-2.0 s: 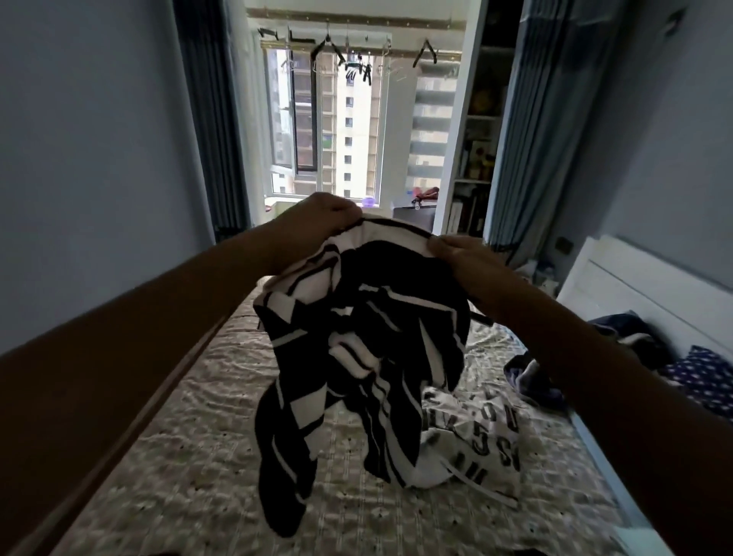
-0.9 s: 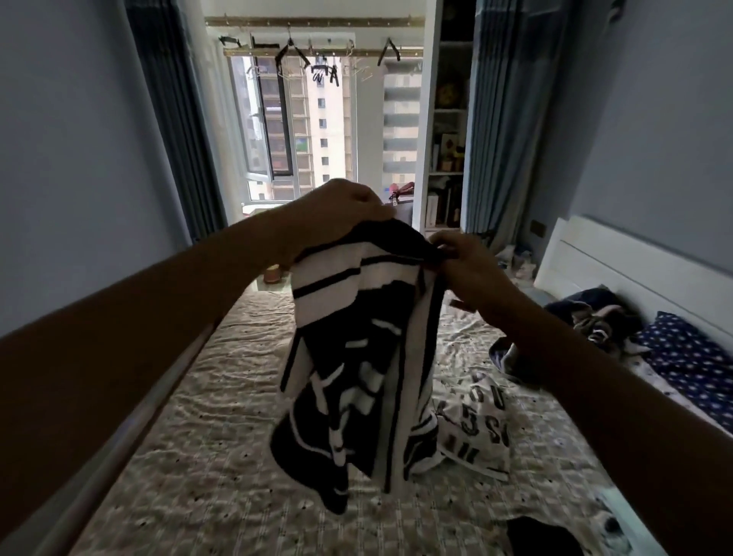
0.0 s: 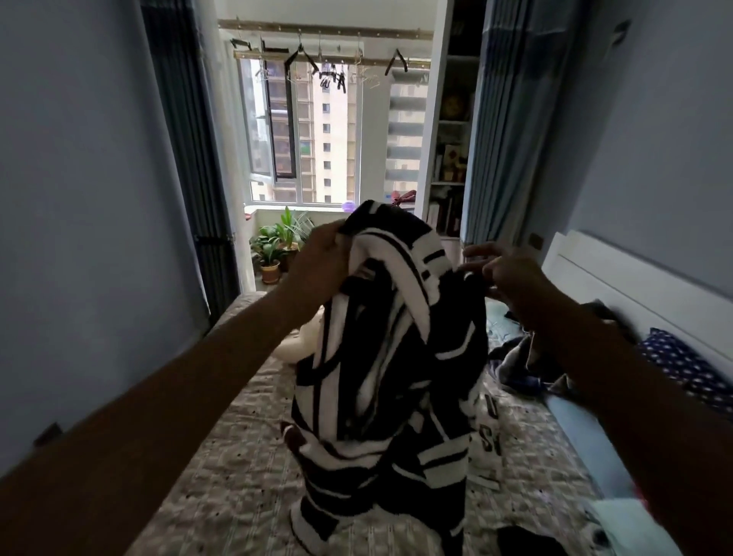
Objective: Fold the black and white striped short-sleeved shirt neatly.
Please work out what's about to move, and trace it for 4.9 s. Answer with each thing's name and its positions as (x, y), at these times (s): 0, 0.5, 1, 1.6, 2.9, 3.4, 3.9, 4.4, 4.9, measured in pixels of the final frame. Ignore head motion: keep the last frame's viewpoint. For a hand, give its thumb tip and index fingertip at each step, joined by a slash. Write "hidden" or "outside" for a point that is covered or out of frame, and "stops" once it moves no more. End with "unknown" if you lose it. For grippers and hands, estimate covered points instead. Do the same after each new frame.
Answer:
black and white striped shirt: (389, 367) (351, 401) (359, 393) (365, 374) (340, 389) (338, 420) (311, 453) outside outside
left hand: (376, 234)/(389, 243) (400, 282)/(375, 262) (348, 256)/(359, 267) (274, 261)/(273, 254) (227, 244)/(235, 263) (197, 344)/(188, 356) (227, 367)/(210, 377) (261, 468)/(251, 474) (344, 522)/(341, 505)
right hand: (484, 279)/(462, 258) (388, 275)/(375, 278) (348, 272)/(351, 274) (454, 276)/(454, 276) (466, 267)/(478, 284) (456, 389)/(460, 395) (396, 386)/(399, 387) (371, 464)/(374, 474) (389, 538)/(398, 538)

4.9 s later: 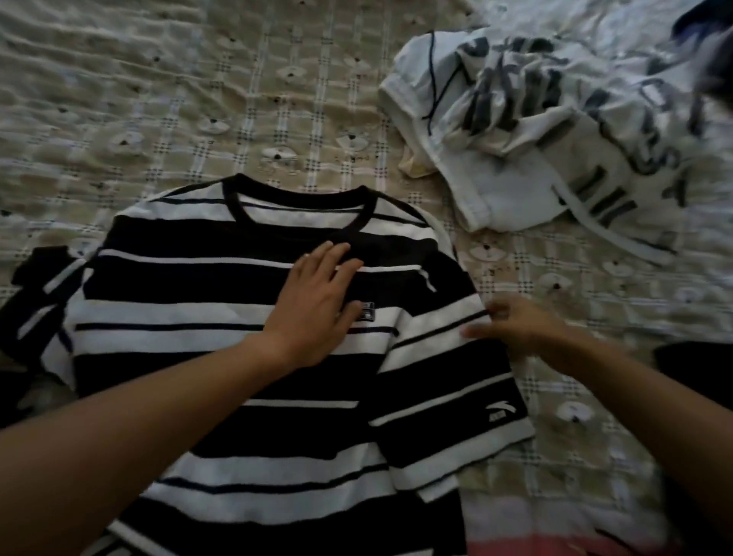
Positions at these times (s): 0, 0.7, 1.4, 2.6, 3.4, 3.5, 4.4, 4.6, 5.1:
black and white striped shirt: (275, 378) (310, 393) (324, 381) (269, 412) (260, 399) (259, 394) (213, 359) (217, 361) (236, 368)
left hand: (361, 298)/(356, 263) (427, 310)/(415, 264) (492, 344)/(474, 285) (446, 439)/(420, 384) (85, 318)/(84, 301) (4, 298)/outside outside outside outside
right hand: (456, 334)/(465, 327) (596, 325)/(570, 321) (572, 343)/(563, 340) (411, 316)/(441, 209) (318, 336)/(343, 278) (258, 333)/(279, 273) (50, 328)/(85, 269) (34, 347)/(67, 286) (25, 357)/(64, 298)

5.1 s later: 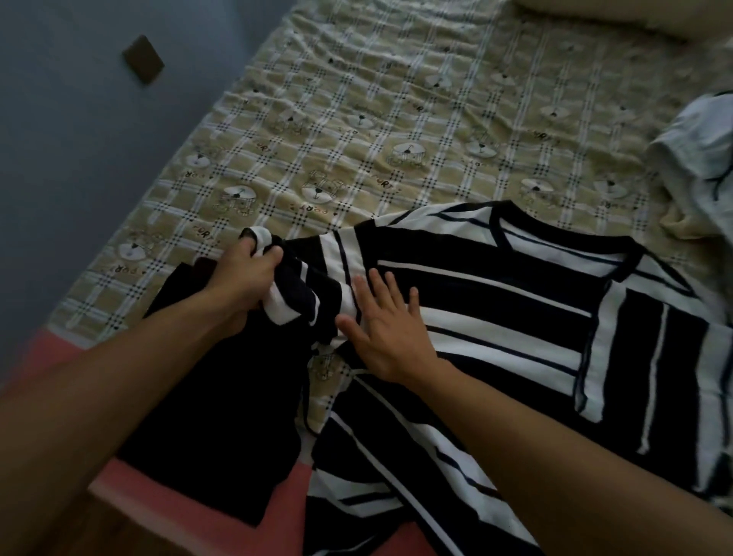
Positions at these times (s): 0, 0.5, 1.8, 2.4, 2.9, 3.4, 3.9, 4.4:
black and white striped shirt: (504, 378) (528, 407) (505, 384) (532, 397) (519, 397) (544, 318) (558, 359) (568, 365)
left hand: (280, 244)/(271, 234) (397, 272)/(408, 272) (356, 365)/(374, 357) (424, 342)/(419, 329) (464, 275)/(470, 194) (531, 160)/(517, 137) (389, 441)/(348, 393) (359, 476)/(363, 445)
right hand: (341, 311)/(360, 271) (470, 278)/(446, 285) (389, 225)/(414, 237) (504, 260)/(514, 244) (651, 339)/(674, 272) (726, 195)/outside (694, 532)/outside outside

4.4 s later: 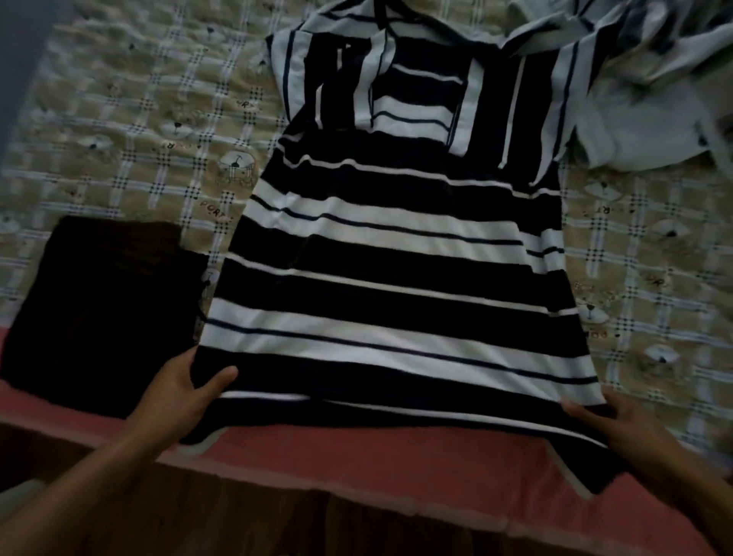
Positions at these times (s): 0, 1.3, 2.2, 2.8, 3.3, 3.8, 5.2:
black and white striped shirt: (412, 246) (410, 177) (390, 292) (392, 336) (393, 338) (402, 336) (268, 323)
left hand: (241, 370)/(241, 346) (375, 72)/outside (309, 225)/(316, 206) (261, 466)/(290, 433) (285, 189)/(265, 190) (299, 210)/(275, 180) (232, 317)/(230, 320)
right hand: (558, 406)/(552, 399) (505, 61)/(504, 25) (528, 265)/(514, 247) (539, 494)/(519, 478) (524, 263)/(542, 261) (537, 253)/(580, 244) (202, 443)/(232, 370)

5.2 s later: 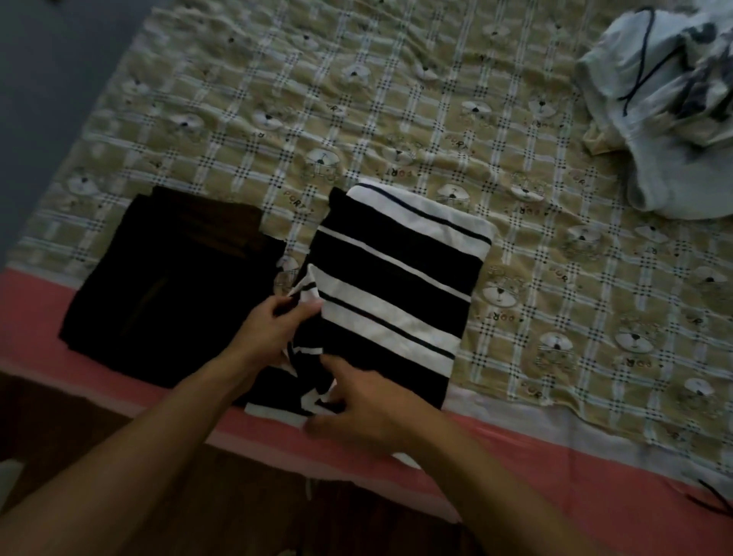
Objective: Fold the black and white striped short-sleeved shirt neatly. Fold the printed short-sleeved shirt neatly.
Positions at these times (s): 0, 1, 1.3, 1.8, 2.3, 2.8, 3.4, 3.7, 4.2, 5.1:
black and white striped shirt: (384, 310) (380, 324) (370, 327) (373, 338) (328, 309) (319, 279) stops
white letter-printed shirt: (707, 83) (707, 83) (707, 83) (707, 83) (707, 83) (707, 83) outside outside hidden hidden
left hand: (320, 303)/(310, 306) (310, 333)/(302, 315) (303, 340)/(299, 317) (297, 321)/(288, 303) (318, 317)/(284, 284) (681, 258)/(652, 201) outside outside outside unknown
right hand: (299, 420)/(316, 354) (433, 309)/(438, 293) (416, 332)/(427, 309) (406, 291)/(417, 274) (456, 235)/(468, 226) outside outside outside outside unknown

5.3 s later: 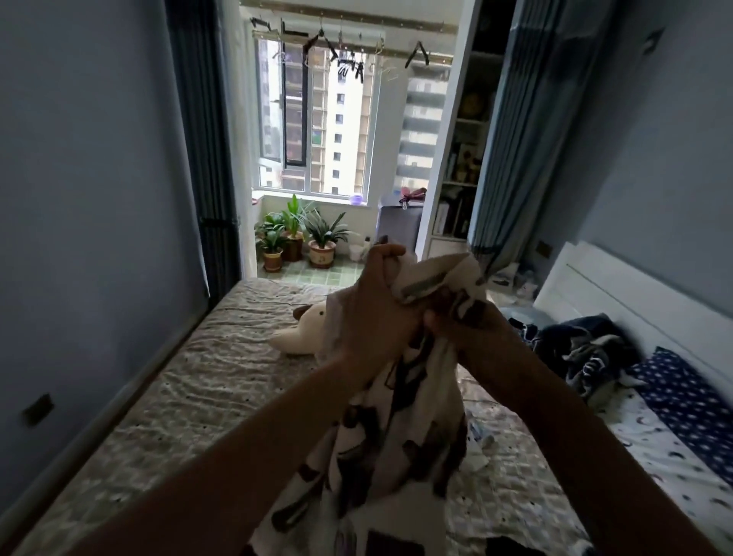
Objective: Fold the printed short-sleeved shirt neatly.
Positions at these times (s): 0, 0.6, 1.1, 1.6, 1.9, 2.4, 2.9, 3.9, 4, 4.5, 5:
white letter-printed shirt: (395, 424) (393, 342) (415, 339) (427, 351) (386, 366) (370, 443) (355, 517) outside outside outside outside
left hand: (448, 293)/(406, 251) (323, 176)/(308, 177) (368, 204)/(351, 207) (333, 168)/(314, 175) (277, 176)/(275, 196) unknown
right hand: (423, 321)/(415, 306) (495, 162)/(489, 189) (565, 155)/(552, 180) (592, 201)/(607, 216) (540, 249)/(549, 261) unknown

